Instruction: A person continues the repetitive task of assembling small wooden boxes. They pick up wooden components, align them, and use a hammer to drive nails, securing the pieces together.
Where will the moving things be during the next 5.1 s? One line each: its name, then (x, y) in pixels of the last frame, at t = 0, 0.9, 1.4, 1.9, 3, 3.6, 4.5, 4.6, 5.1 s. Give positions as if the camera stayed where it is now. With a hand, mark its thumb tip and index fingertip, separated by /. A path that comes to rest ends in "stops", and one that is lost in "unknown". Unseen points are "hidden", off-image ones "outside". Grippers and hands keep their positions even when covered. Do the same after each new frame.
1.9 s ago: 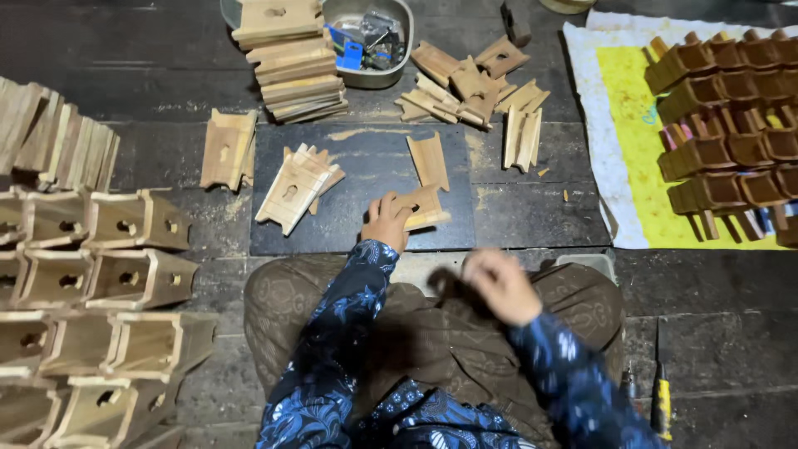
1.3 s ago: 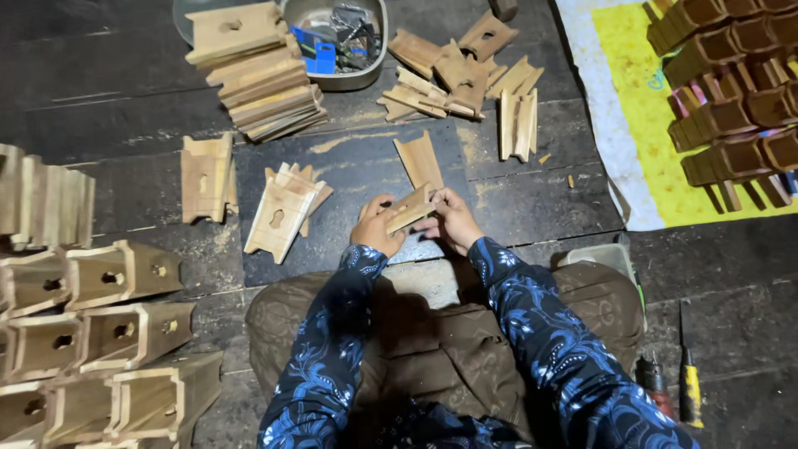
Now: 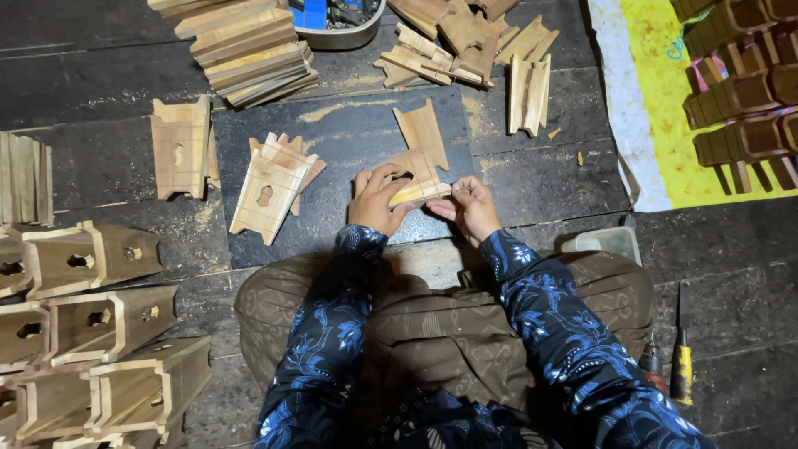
right hand: (453, 185)/(453, 188) (464, 182)/(462, 178) (448, 189)/(449, 185) (460, 178)/(461, 175) (443, 200)/(436, 173) (443, 201)/(437, 180) (432, 201)/(422, 193) (432, 201)/(423, 193) (456, 200)/(458, 161)

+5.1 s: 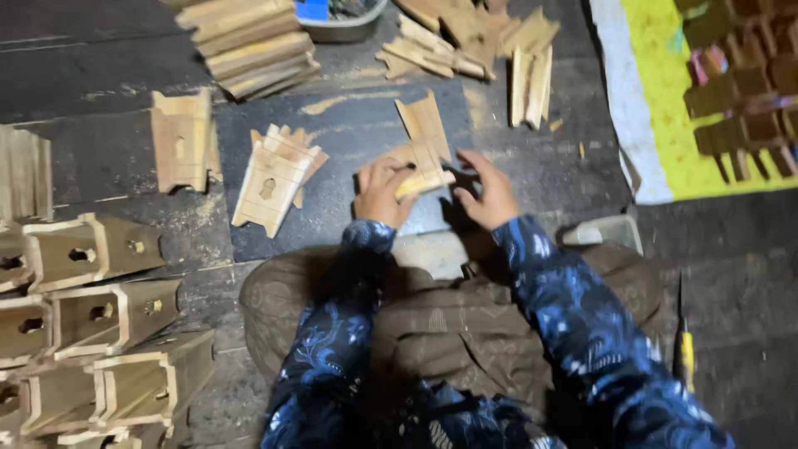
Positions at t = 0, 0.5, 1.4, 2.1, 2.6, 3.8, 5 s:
left hand: (414, 198)/(413, 175) (415, 197)/(406, 175) (420, 192)/(410, 185) (420, 191)/(410, 184) (426, 194)/(418, 184) (414, 200)/(408, 196) (415, 198)/(411, 193)
right hand: (458, 189)/(459, 150) (446, 180)/(444, 170) (475, 186)/(482, 157) (682, 418)/(669, 417) (657, 418)/(645, 400) (468, 217)/(461, 196) (475, 229)/(473, 211)

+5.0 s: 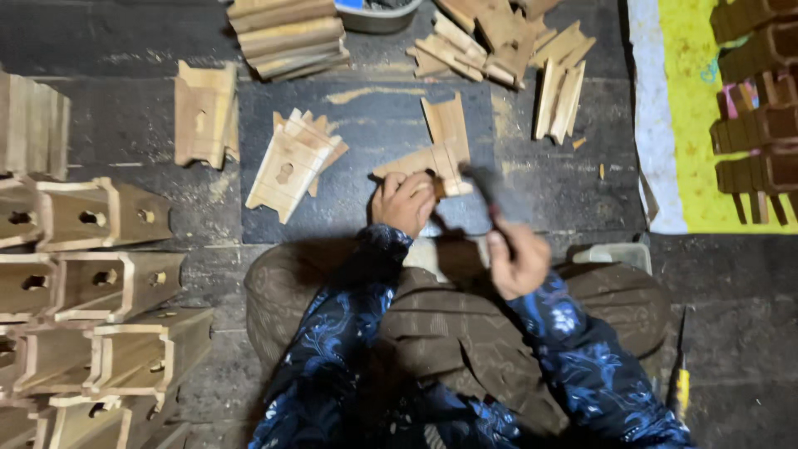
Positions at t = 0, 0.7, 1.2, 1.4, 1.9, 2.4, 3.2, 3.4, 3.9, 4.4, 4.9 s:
partly assembled wooden box with keyhole cutout: (421, 172) (420, 172) (421, 168) (416, 168) (425, 168) (414, 171) (430, 175) (424, 178) (430, 177) (438, 175) (441, 176)
claw hammer with red and black handle: (491, 210) (487, 208) (478, 211) (476, 207) (518, 162) (512, 173) stops
clear plastic container: (614, 257) (614, 257) (614, 257) (614, 257) (614, 257) (603, 253) (598, 150) (596, 148) (599, 164) stops
left hand: (434, 198)/(430, 192) (435, 200)/(432, 192) (435, 197)/(432, 189) (437, 191)/(433, 183) (420, 185)/(419, 169) (400, 186)/(380, 169) (407, 198)/(390, 191) (405, 201)/(387, 190) (415, 198)/(392, 175) (421, 202)/(405, 195) (425, 211)/(406, 206)
right hand: (495, 236)/(495, 218) (488, 225)/(487, 207) (480, 233)/(480, 216) (469, 225)/(475, 210) (517, 181)/(524, 157) (624, 289)/(634, 272) (595, 145)/(597, 133) (575, 151)/(569, 156) (576, 194)/(577, 182) (600, 159)/(601, 155) (447, 196)/(447, 196)

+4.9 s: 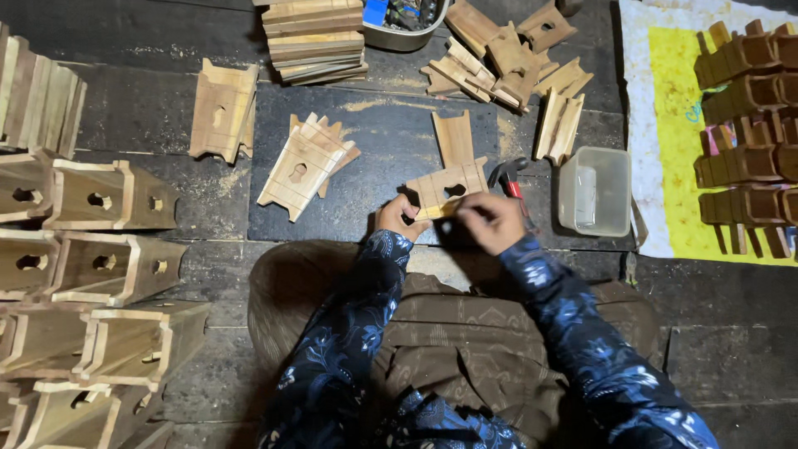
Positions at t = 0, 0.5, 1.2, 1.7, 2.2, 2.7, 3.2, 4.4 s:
claw hammer with red and black handle: (514, 191) (514, 191) (514, 191) (514, 191) (514, 191) (514, 191) (508, 196) (454, 232)
right hand: (456, 208)/(456, 208) (439, 218)/(441, 217) (440, 220)/(444, 220) (440, 220)/(443, 221) (437, 221)/(437, 219) (435, 221)/(432, 215) (505, 214)/(515, 193) (459, 255)/(459, 230)

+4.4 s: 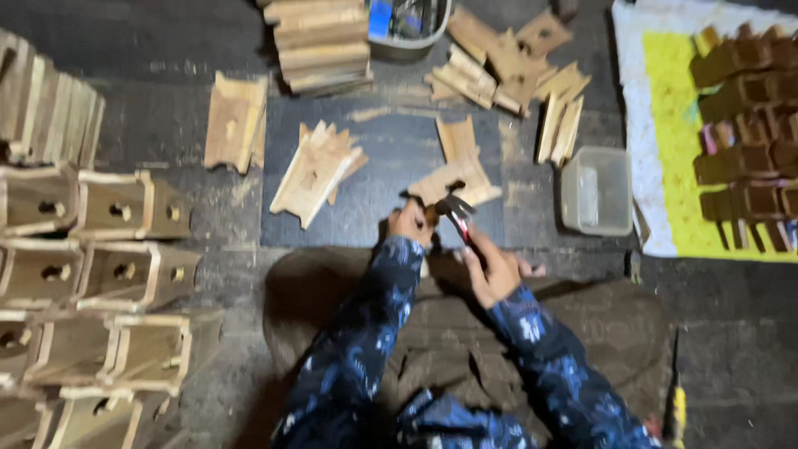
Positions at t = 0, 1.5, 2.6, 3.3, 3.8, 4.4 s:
partly assembled wooden box with keyhole cutout: (454, 186) (453, 181) (445, 204) (443, 186) (457, 188) (456, 187)
claw hammer with red and black handle: (463, 229) (468, 229) (513, 243) (513, 243) (513, 243) hidden
left hand: (427, 222)/(419, 219) (433, 221)/(419, 217) (423, 192)/(419, 185) (419, 197)/(392, 169) (437, 206)/(413, 175) (441, 206)/(423, 181)
right hand: (467, 251)/(467, 227) (468, 247)/(468, 227) (540, 224)/(550, 212) (580, 174)/(582, 174) (565, 160)/(560, 151) (466, 212)/(461, 192)

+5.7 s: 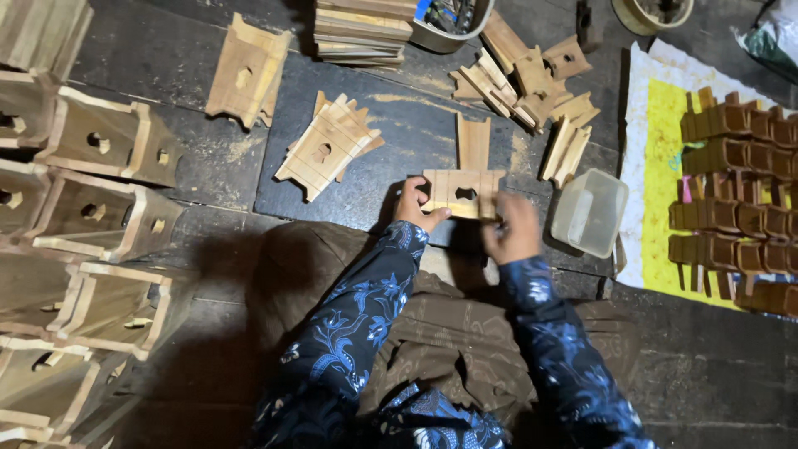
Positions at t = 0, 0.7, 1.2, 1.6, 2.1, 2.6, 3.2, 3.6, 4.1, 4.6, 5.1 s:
partly assembled wooden box with keyhole cutout: (463, 193) (458, 189) (457, 190) (457, 188) (458, 183) (457, 183) (456, 182) (461, 188) (477, 216) (405, 151) (382, 131)
claw hammer with red and black handle: hidden (536, 241) (530, 232) (537, 236) (537, 244) (483, 231) (496, 229) (540, 245) hidden hidden hidden
plain notched wooden side panel: (473, 142) (473, 142) (473, 142) (473, 142) (473, 142) (473, 142) (473, 142) (473, 142) (473, 142) (473, 142) (462, 162)
left hand: (446, 211)/(424, 183) (441, 209)/(417, 183) (442, 210)/(415, 183) (439, 204)/(415, 180) (438, 202)/(416, 177) (446, 206)/(421, 179) (443, 199)/(417, 177) (439, 196)/(423, 165) (453, 198)/(451, 167) (454, 181)/(415, 138) (420, 184)/(356, 154)
right hand: (492, 221)/(491, 197) (526, 272)/(541, 227) (517, 255)/(539, 232) (531, 258)/(537, 249) (523, 260)/(535, 264) (488, 242)/(487, 228) (497, 241)/(503, 235) (538, 261)/(542, 245) (492, 248)/(496, 249) (482, 177)/(497, 170) (458, 207)/(487, 168)

